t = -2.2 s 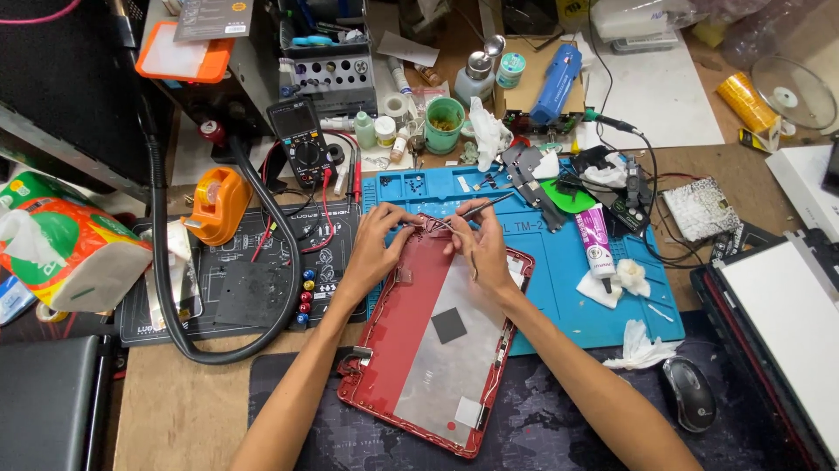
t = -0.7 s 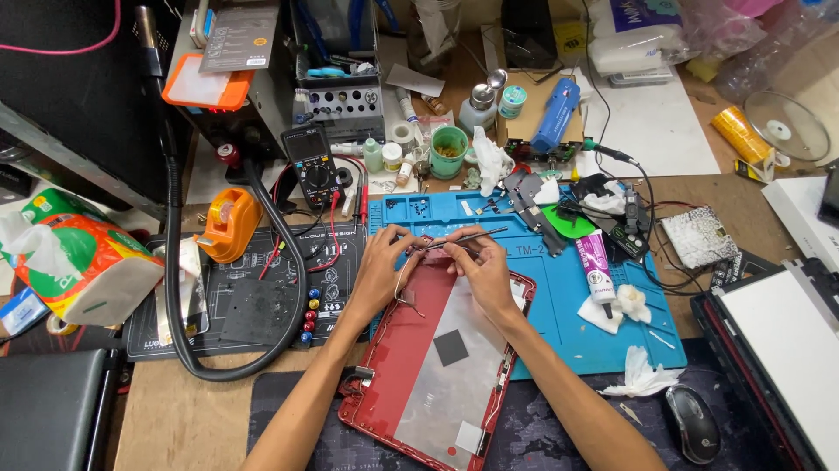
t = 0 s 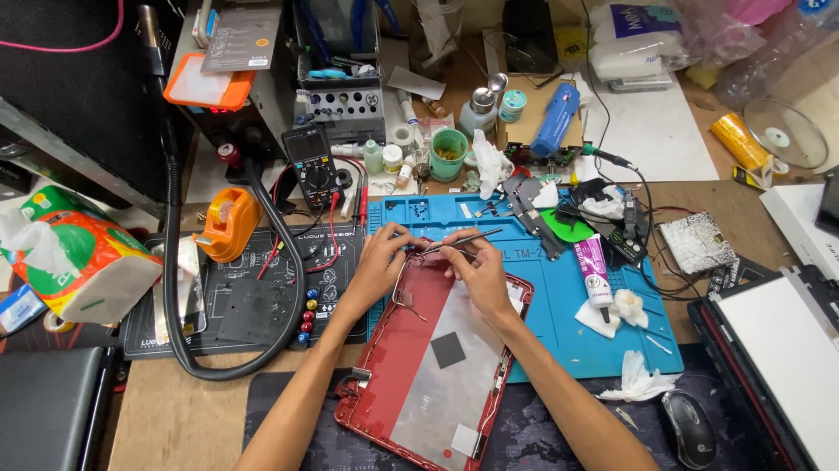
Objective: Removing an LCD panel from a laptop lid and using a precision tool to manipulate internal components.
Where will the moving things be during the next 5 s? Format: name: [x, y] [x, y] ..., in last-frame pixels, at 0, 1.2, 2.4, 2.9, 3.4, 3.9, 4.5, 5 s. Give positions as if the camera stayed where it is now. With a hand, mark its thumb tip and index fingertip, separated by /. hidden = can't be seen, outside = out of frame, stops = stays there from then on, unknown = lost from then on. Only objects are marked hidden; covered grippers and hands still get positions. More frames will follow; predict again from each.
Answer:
metal tweezers: [464, 239] [555, 277] [458, 235] stops
left hand: [398, 251]/[424, 247] [415, 260]/[419, 249] [397, 272]/[389, 267] [396, 265]/[386, 263] [383, 265]/[388, 259] [385, 268]/[398, 253] [402, 255]/[402, 254] [399, 256]/[399, 257]
right hand: [443, 248]/[444, 241] [530, 292]/[519, 295] [456, 236]/[449, 226] [443, 236]/[442, 224] [444, 239]/[441, 228] [443, 239]/[442, 227] [447, 227]/[449, 218] [443, 234]/[444, 223]

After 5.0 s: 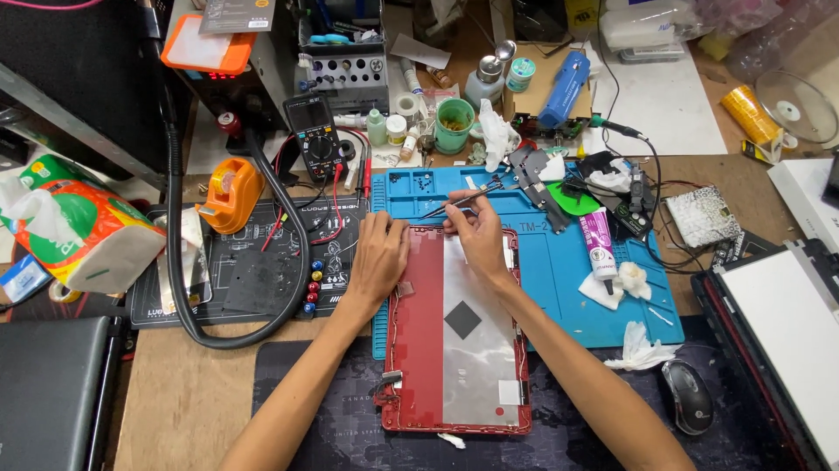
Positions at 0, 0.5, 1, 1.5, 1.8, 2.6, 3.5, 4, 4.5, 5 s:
metal tweezers: [461, 201] [453, 206] [450, 207] [449, 208] [450, 209] [455, 206] [472, 199] [494, 216] stops
left hand: [404, 228]/[404, 229] [401, 229]/[403, 229] [401, 228]/[403, 229] [404, 227]/[405, 227] [405, 227]/[406, 226] [409, 229]/[410, 228] [408, 231]/[410, 229] [421, 232]/[419, 226] [439, 224]/[439, 226] [436, 227]/[436, 226]
right hand: [448, 206]/[449, 195] [442, 211]/[439, 200] [437, 213]/[435, 203] [436, 213]/[433, 206] [437, 213]/[436, 206] [443, 211]/[443, 202] [462, 205]/[464, 193] [484, 221]/[486, 210] stops

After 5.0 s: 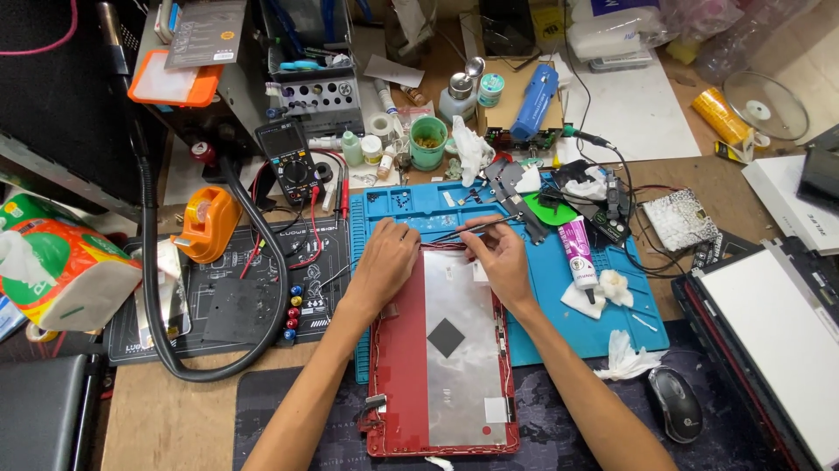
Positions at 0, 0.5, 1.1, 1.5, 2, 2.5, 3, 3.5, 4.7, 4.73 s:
metal tweezers: [472, 229] [474, 230] [472, 232] [472, 232] [473, 231] [473, 233] [476, 231] [499, 229] stops
left hand: [415, 245]/[416, 244] [418, 245]/[418, 243] [420, 247]/[420, 245] [422, 249]/[420, 244] [422, 249]/[421, 243] [419, 249]/[423, 243] [419, 249]/[423, 244] [423, 249]/[431, 236] [441, 253]/[450, 241] [441, 254]/[450, 241]
right hand: [462, 234]/[462, 224] [461, 234]/[461, 225] [457, 238]/[457, 230] [457, 239]/[457, 231] [461, 236]/[462, 228] [459, 236]/[459, 227] [462, 236]/[463, 226] [492, 233]/[492, 224] [488, 240]/[488, 231] [488, 240]/[488, 231]

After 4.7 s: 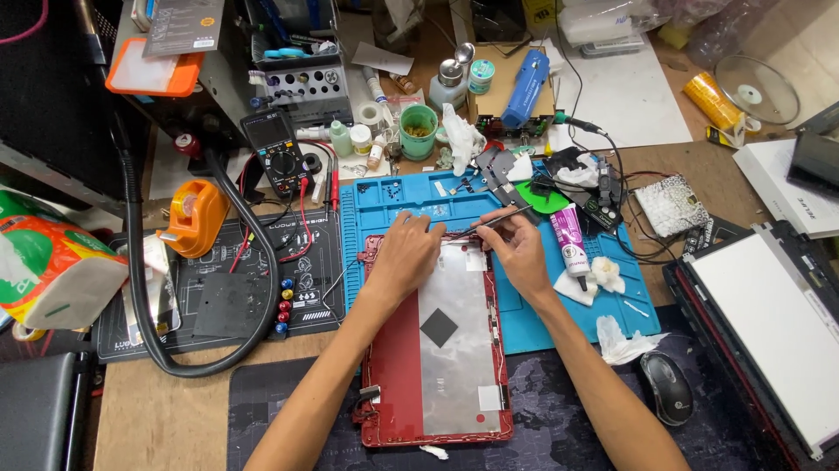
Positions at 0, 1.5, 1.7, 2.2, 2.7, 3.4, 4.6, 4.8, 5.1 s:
metal tweezers: [490, 221] [496, 219] [496, 220] [497, 218] [500, 219] [499, 220] [503, 217] [501, 220] [507, 215]
right hand: [479, 229]/[479, 220] [484, 224]/[488, 216] [483, 225]/[485, 216] [484, 225]/[486, 213] [489, 223]/[492, 214] [489, 225]/[491, 215] [493, 222]/[495, 212] [491, 222]/[494, 213] [499, 218]/[501, 207]

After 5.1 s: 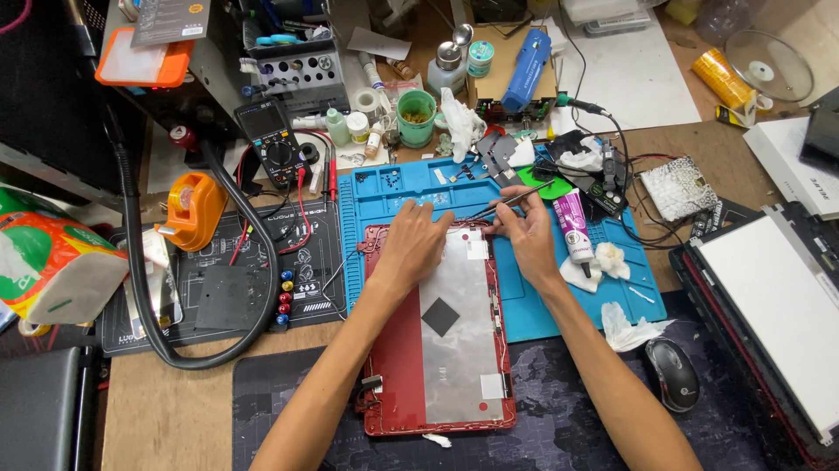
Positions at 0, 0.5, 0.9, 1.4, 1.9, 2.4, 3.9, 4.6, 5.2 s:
metal tweezers: [509, 201] [520, 197] [515, 202] [515, 202] [516, 203] [525, 200] [520, 201] [534, 232] [539, 237]
right hand: [500, 205]/[502, 193] [509, 205]/[509, 191] [505, 207]/[504, 196] [505, 207]/[504, 199] [501, 208]/[502, 200] [514, 203]/[516, 196] [503, 207]/[505, 196] [529, 234]/[535, 223] [528, 238]/[535, 227]

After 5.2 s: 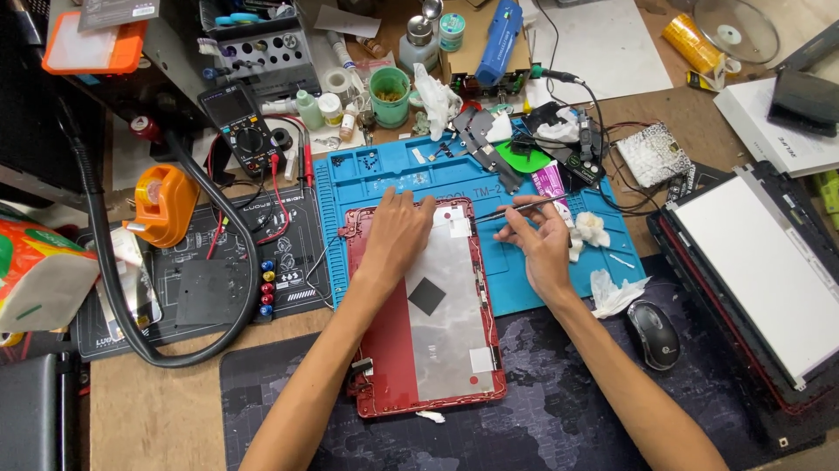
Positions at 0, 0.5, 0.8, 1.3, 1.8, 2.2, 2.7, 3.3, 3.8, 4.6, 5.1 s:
metal tweezers: [519, 209] [518, 209] [505, 217] [505, 223] [521, 214] [515, 213] [509, 195] [444, 177] [441, 185] [452, 178] [450, 178]
left hand: [429, 211]/[426, 207] [430, 211]/[425, 208] [433, 213]/[426, 207] [432, 216]/[427, 205] [394, 218]/[396, 212] [361, 223]/[365, 219] [348, 226]/[361, 221] [349, 217]/[364, 234] [355, 211]/[368, 234] [401, 209]/[403, 209] [405, 209]/[407, 209]
right hand: [508, 211]/[514, 200] [505, 213]/[510, 203] [495, 219]/[499, 209] [496, 223]/[500, 212] [512, 214]/[517, 205] [506, 217]/[510, 206] [509, 195]/[516, 186] [433, 184]/[435, 169] [431, 189]/[430, 175] [439, 186]/[438, 175] [439, 186]/[438, 174]

